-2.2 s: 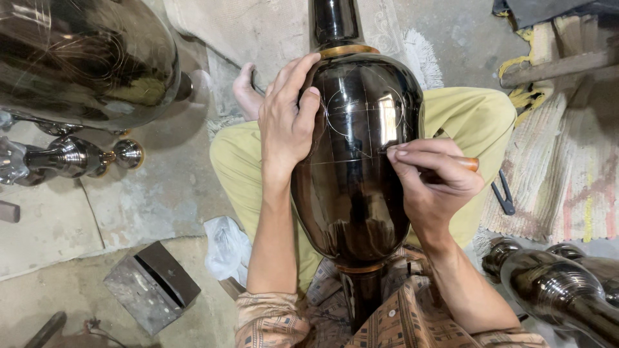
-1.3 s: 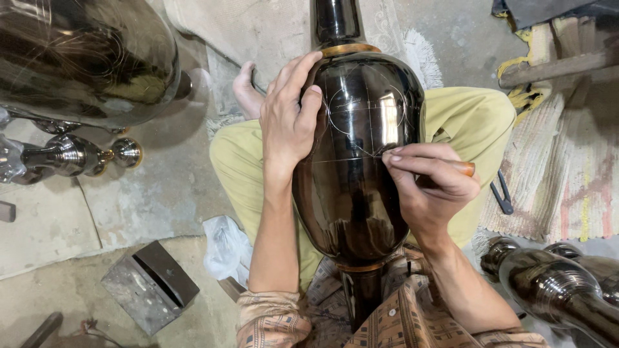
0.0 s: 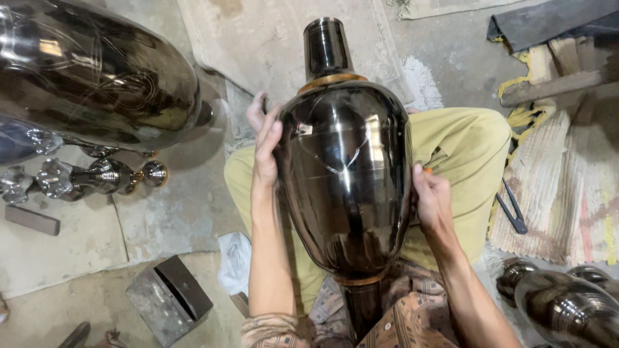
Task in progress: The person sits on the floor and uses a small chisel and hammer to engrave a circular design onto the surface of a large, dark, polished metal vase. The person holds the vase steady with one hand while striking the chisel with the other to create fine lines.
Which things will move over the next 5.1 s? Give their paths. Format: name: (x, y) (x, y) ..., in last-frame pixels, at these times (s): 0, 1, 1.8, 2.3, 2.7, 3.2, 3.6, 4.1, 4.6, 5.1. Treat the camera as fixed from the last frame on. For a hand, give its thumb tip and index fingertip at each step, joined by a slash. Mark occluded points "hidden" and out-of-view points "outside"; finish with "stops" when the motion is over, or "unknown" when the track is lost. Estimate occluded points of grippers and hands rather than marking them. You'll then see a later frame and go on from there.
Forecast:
orange-handled engraving chisel: (426, 176) (440, 194) (380, 129) (382, 130) (382, 130) (383, 128) (382, 128) (384, 127) (387, 128) (389, 130)
left hand: (276, 127)/(286, 107) (297, 111)/(302, 89) stops
right hand: (416, 165)/(406, 191) (408, 195)/(414, 167) (349, 146)/(347, 128) (350, 146)/(347, 142) (349, 148)/(347, 146) (350, 150)/(349, 148) (353, 152)/(350, 151) (358, 152)/(356, 153) (361, 155)/(359, 155) (364, 157)/(364, 157)

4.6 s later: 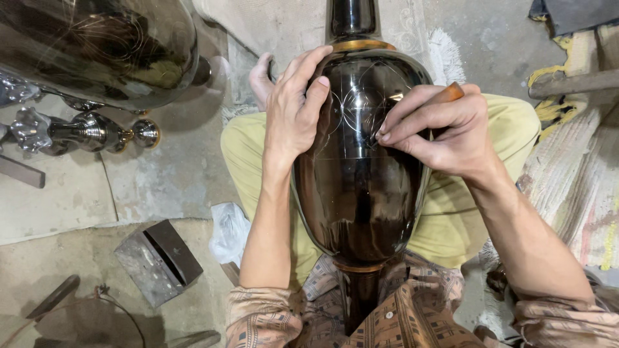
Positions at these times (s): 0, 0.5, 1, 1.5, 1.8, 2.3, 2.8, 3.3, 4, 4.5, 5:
orange-handled engraving chisel: (427, 107) (430, 109) (435, 113) (460, 146) (456, 143) (457, 144) (456, 146) (454, 148) (455, 156) (453, 159) (452, 162)
right hand: (391, 135)/(389, 136) (394, 139)/(395, 139) (399, 148)/(403, 148) (431, 143)/(441, 142) (425, 136)/(436, 135) (424, 136)/(435, 137) (424, 138)/(431, 139) (421, 140)/(431, 140) (416, 145)/(426, 147) (413, 149)/(422, 151) (411, 151)/(421, 153)

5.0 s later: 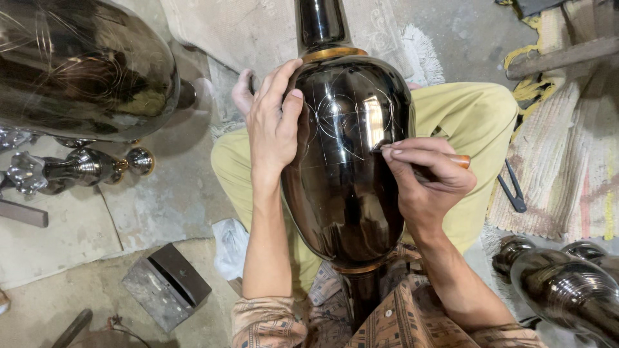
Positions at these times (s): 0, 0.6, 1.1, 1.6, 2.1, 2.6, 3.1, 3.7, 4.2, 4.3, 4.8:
dark polished metal vase with gold rings: (348, 160) (347, 162) (346, 163) (346, 166) (338, 163) (340, 186) (354, 192) (353, 196) (347, 223) (349, 226) (365, 203)
orange-handled engraving chisel: (427, 156) (424, 160) (418, 165) (464, 156) (419, 169) (419, 221) (448, 209) (443, 218) (443, 239) (447, 236) (462, 204)
left hand: (296, 91)/(298, 61) (294, 91)/(296, 61) (295, 92)/(295, 63) (291, 90)/(293, 66) (275, 86)/(280, 75) (273, 111)/(301, 93) (298, 119)/(307, 100) (278, 191)/(280, 157) (287, 231)/(267, 167) (299, 230)/(276, 169) (306, 179)/(304, 142)
right hand: (387, 150)/(396, 151) (382, 153)/(391, 157) (375, 162)/(382, 165) (446, 146)/(441, 140) (409, 158)/(405, 180) (391, 216)/(397, 196) (416, 213)/(426, 182) (418, 229)/(438, 180) (394, 252)/(447, 189) (396, 250)/(449, 188) (427, 208)/(455, 163)

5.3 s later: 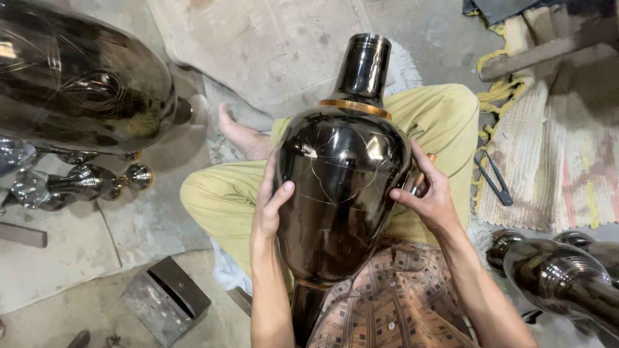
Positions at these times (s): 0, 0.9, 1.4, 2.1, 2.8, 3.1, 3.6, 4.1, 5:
dark polished metal vase with gold rings: (340, 191) (353, 195) (348, 201) (348, 201) (346, 203) (333, 200) (318, 189) (308, 186) (317, 179)
black metal divider compass: (495, 181) (495, 181) (495, 181) (482, 178) (440, 169) (413, 148) (386, 129) (366, 128) (338, 124)
left hand: (291, 186)/(278, 147) (292, 131)/(315, 127) (289, 142)/(303, 133) (285, 141)/(300, 132) (285, 162)/(297, 143) (277, 161)/(279, 136) (257, 159)/(266, 136) (255, 165)/(258, 136) (271, 143)/(266, 126)
right hand: (390, 194)/(412, 140) (467, 243)/(471, 227) (459, 235)/(460, 224) (480, 187)/(492, 183) (451, 165)/(433, 168) (425, 149)/(408, 152) (393, 128)/(384, 130) (371, 130)/(368, 122) (326, 130)/(328, 111)

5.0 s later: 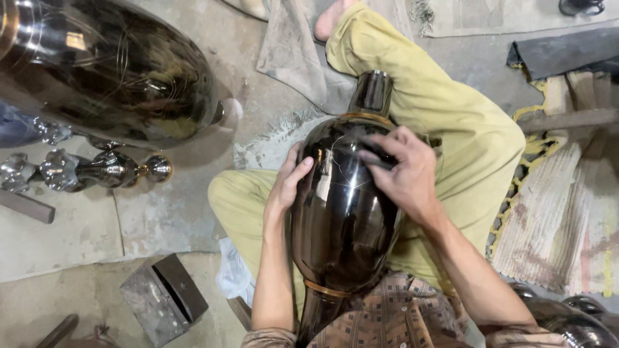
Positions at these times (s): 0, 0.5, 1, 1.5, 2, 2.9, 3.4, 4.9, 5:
black metal divider compass: (379, 155) (387, 181) (389, 186) (391, 183) (426, 172) (430, 195) (421, 258) (415, 236) (416, 234)
beige cloth mat: (300, 53) (300, 53) (295, 57) (298, 57) (284, 82) (299, 97) stops
left hand: (308, 160)/(303, 142) (293, 111)/(271, 107) (290, 92)/(283, 97) (290, 91)/(284, 100) (268, 160)/(270, 165) (343, 192)/(335, 184) (401, 253)/(396, 237) (398, 246)/(392, 266) (399, 243)/(394, 264)
right hand: (366, 158)/(371, 141) (375, 175)/(381, 161) (377, 181)/(383, 169) (381, 176)/(386, 167) (417, 166)/(395, 169) (422, 209)/(413, 188) (422, 252)/(408, 213) (410, 249)/(404, 267) (410, 245)/(403, 262)

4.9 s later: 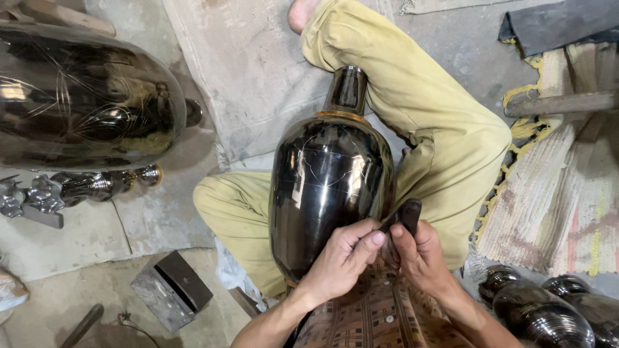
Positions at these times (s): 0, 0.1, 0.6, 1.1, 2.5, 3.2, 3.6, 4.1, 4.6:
black metal divider compass: (402, 219) (404, 218) (410, 205) (388, 211) (410, 167) (403, 161) stops
left hand: (381, 234)/(377, 251) (381, 233)/(378, 250) (370, 197)/(376, 178) (387, 229)/(399, 185) (372, 221)/(367, 174) (369, 216)/(365, 170) stops
right hand: (398, 231)/(392, 248) (398, 227)/(391, 242) (430, 209)/(422, 200) (418, 215)/(401, 208) (408, 184)/(411, 145) (400, 177)/(399, 143) (401, 178)/(398, 145) stops

